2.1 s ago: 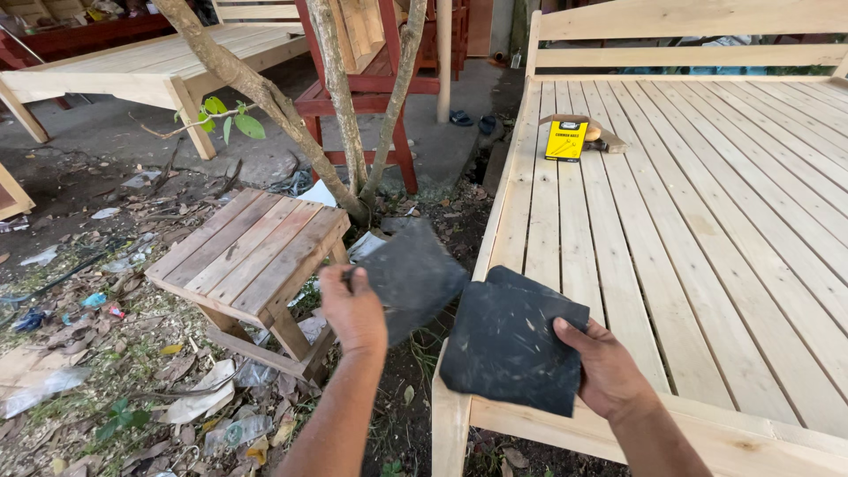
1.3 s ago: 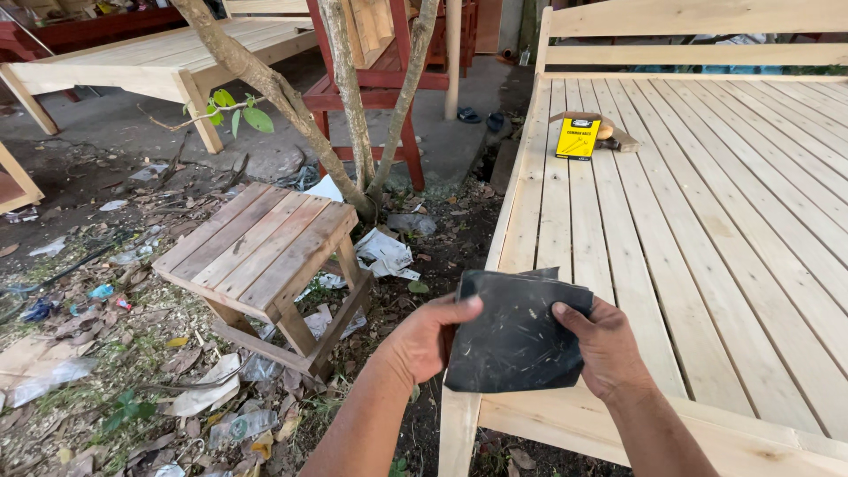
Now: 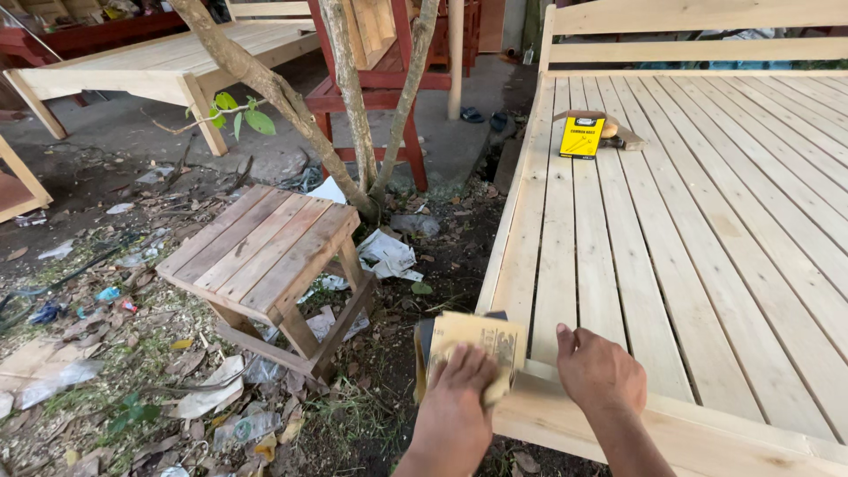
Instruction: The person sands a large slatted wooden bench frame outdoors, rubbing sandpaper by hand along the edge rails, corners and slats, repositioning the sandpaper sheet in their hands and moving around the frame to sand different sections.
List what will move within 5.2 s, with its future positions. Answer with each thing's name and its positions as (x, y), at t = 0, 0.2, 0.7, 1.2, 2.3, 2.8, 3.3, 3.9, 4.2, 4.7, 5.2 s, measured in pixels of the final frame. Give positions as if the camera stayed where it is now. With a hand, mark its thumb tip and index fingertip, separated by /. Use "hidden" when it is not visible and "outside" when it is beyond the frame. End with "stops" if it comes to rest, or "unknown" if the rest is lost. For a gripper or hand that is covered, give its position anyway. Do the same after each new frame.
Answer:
stack of black and tan sandpaper sheets: (469, 351) (466, 322) (462, 325) (464, 322) (442, 445) (429, 464) (432, 469) (453, 451) (453, 451) (458, 444) (460, 456)
left hand: (494, 396)/(494, 360) (491, 344)/(489, 331) (487, 355)/(488, 334) (458, 350)/(449, 367) (443, 439)/(415, 435) outside (359, 458)/(381, 456) (458, 447)/(468, 464) (462, 454)/(470, 473) (469, 452)/(470, 461) (471, 461)/(478, 476)
right hand: (564, 328)/(572, 356) (563, 328)/(571, 357) (565, 326)/(573, 353) (572, 326)/(579, 352) (591, 325)/(600, 349) (599, 323)/(610, 351) (608, 324)/(620, 357) (534, 308)/(552, 335) (539, 301)/(549, 319) (565, 299)/(573, 322) (579, 293)/(586, 324)

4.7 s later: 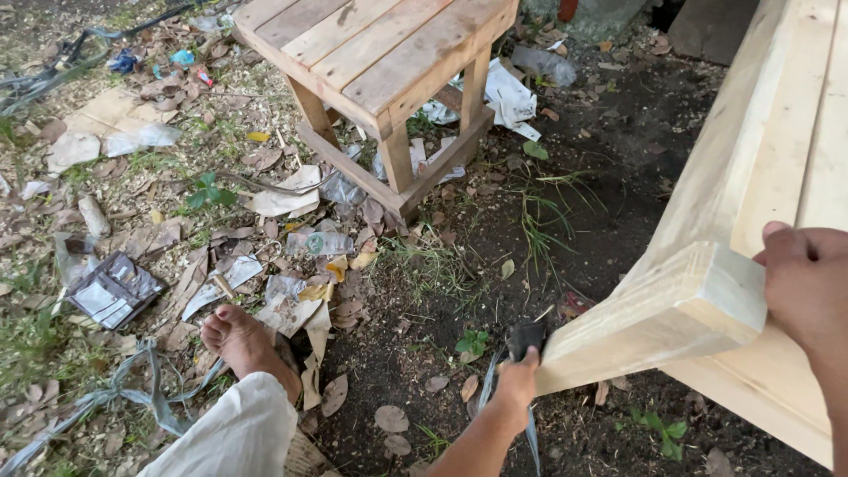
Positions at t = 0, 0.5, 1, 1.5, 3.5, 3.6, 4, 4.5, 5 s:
stack of black and tan sandpaper sheets: (526, 335) (524, 346) (536, 350) (539, 347) (551, 333) (554, 332) (550, 329) (617, 276) (582, 300)
left hand: (538, 348)/(533, 354) (538, 357)/(536, 369) (536, 355)/(532, 368) (542, 353)/(535, 369) (567, 332)/(552, 341) (564, 330)/(549, 342) (559, 319)/(544, 337) (605, 304)/(604, 310) (570, 329)/(569, 338)
right hand: (775, 228)/(760, 261) (785, 225)/(762, 266) (782, 225)/(761, 260) (792, 225)/(769, 256) (830, 264)/(817, 270) (829, 263)/(813, 272) (820, 247)/(796, 278) (786, 236)/(770, 263) (780, 228)/(773, 270)

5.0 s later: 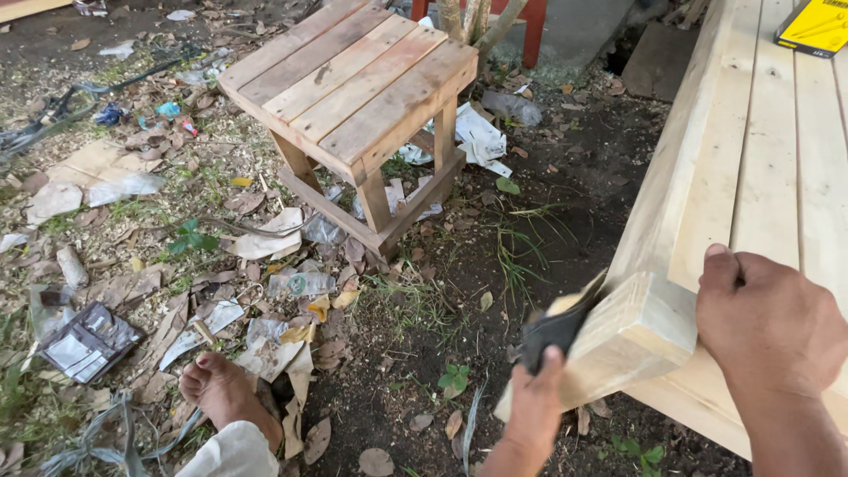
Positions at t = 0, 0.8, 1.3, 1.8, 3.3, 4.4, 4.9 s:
stack of black and tan sandpaper sheets: (559, 326) (509, 373) (534, 344) (532, 329) (561, 237) (573, 232) (587, 243)
left hand: (549, 355)/(550, 365) (512, 372)/(517, 383) (536, 353)/(542, 368) (533, 335)/(529, 350) (583, 268)/(573, 242) (605, 277)/(606, 258) (622, 290)/(616, 252)
right hand: (722, 252)/(722, 290) (728, 247)/(721, 272) (730, 246)/(722, 277) (698, 252)/(696, 279) (833, 366)/(808, 413) (843, 367)/(818, 397) (838, 360)/(822, 385)

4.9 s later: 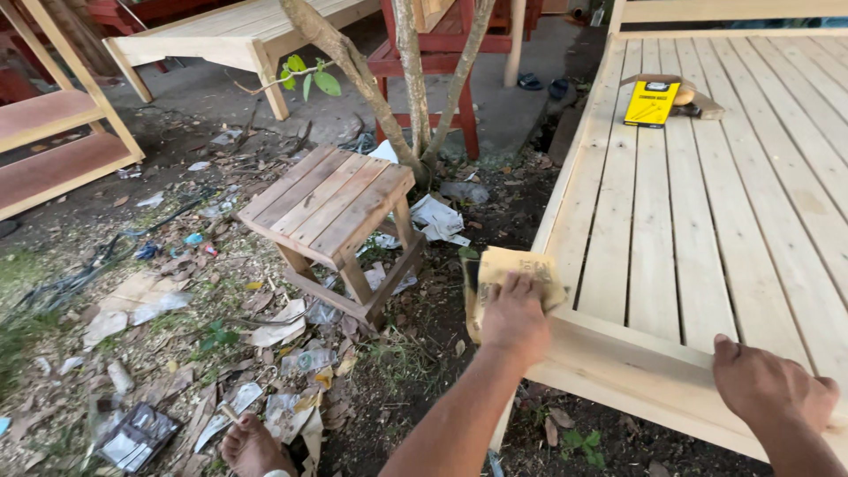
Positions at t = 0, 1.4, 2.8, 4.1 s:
stack of black and tan sandpaper sheets: (514, 281) (580, 423) stops
left hand: (545, 312)/(538, 284) (618, 312)/(577, 322) (636, 313)/(585, 331) (641, 313)/(592, 325)
right hand: (724, 339)/(732, 364) (591, 404)/(598, 386) (573, 420)/(566, 410) (564, 414)/(556, 401)

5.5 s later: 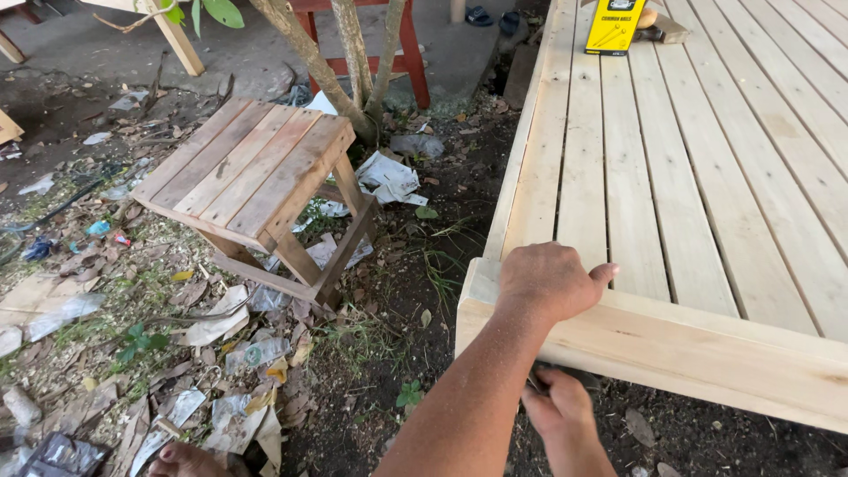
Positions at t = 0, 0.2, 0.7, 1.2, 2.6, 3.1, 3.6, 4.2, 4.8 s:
stack of black and tan sandpaper sheets: (543, 379) (566, 386) (573, 355) (720, 407) (657, 397) (806, 418) (777, 399) (738, 372) (759, 328)
left hand: (616, 268)/(562, 291) (617, 267)/(561, 286) (617, 269)/(564, 291) (618, 266)/(565, 285) (590, 267)/(544, 285) (575, 264)/(531, 283) (568, 263)/(528, 284) (573, 263)/(531, 286) (571, 263)/(528, 292)
right hand: (544, 371)/(536, 361) (556, 383)/(552, 370) (544, 341)/(540, 330) (680, 369)/(700, 370) (661, 384)/(686, 383) (787, 407)/(785, 396) (782, 406)/(766, 391) (687, 376)/(749, 361) (713, 362)/(691, 319)

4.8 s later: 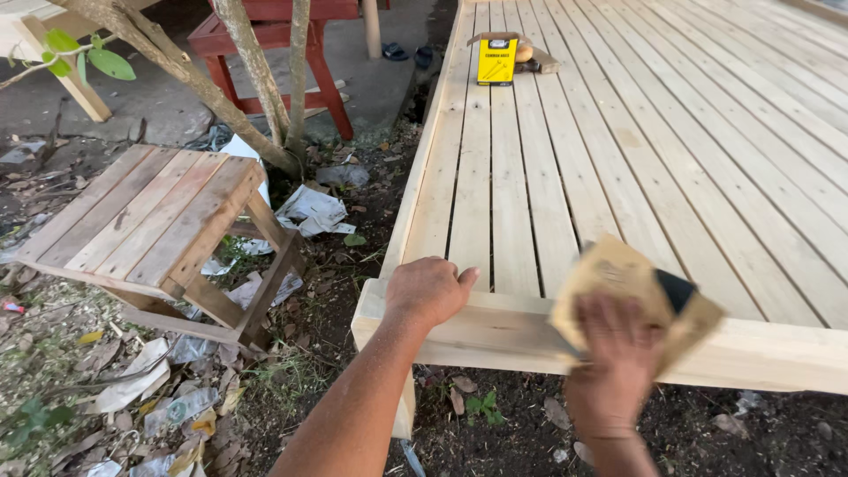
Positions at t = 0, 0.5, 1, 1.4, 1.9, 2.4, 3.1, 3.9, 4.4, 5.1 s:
stack of black and tan sandpaper sheets: (631, 307) (528, 298) (666, 308) (545, 285) (499, 286) (814, 328) (816, 325) (793, 323) (712, 303) (517, 281)
left hand: (474, 271)/(443, 302) (470, 274)/(446, 298) (411, 264)/(411, 275) (376, 270)/(381, 268) (389, 270)/(391, 272) (400, 264)/(395, 276) (421, 271)/(401, 272) (416, 274)/(397, 283) (415, 273)/(399, 286) (416, 272)/(412, 277)
right hand: (603, 342)/(580, 307) (506, 337)/(492, 299) (632, 321)/(630, 300) (527, 322)/(537, 273) (475, 321)/(467, 290) (730, 313)/(732, 285) (731, 314)/(742, 297) (730, 327)/(721, 309) (690, 337)/(678, 308) (518, 327)/(498, 298)

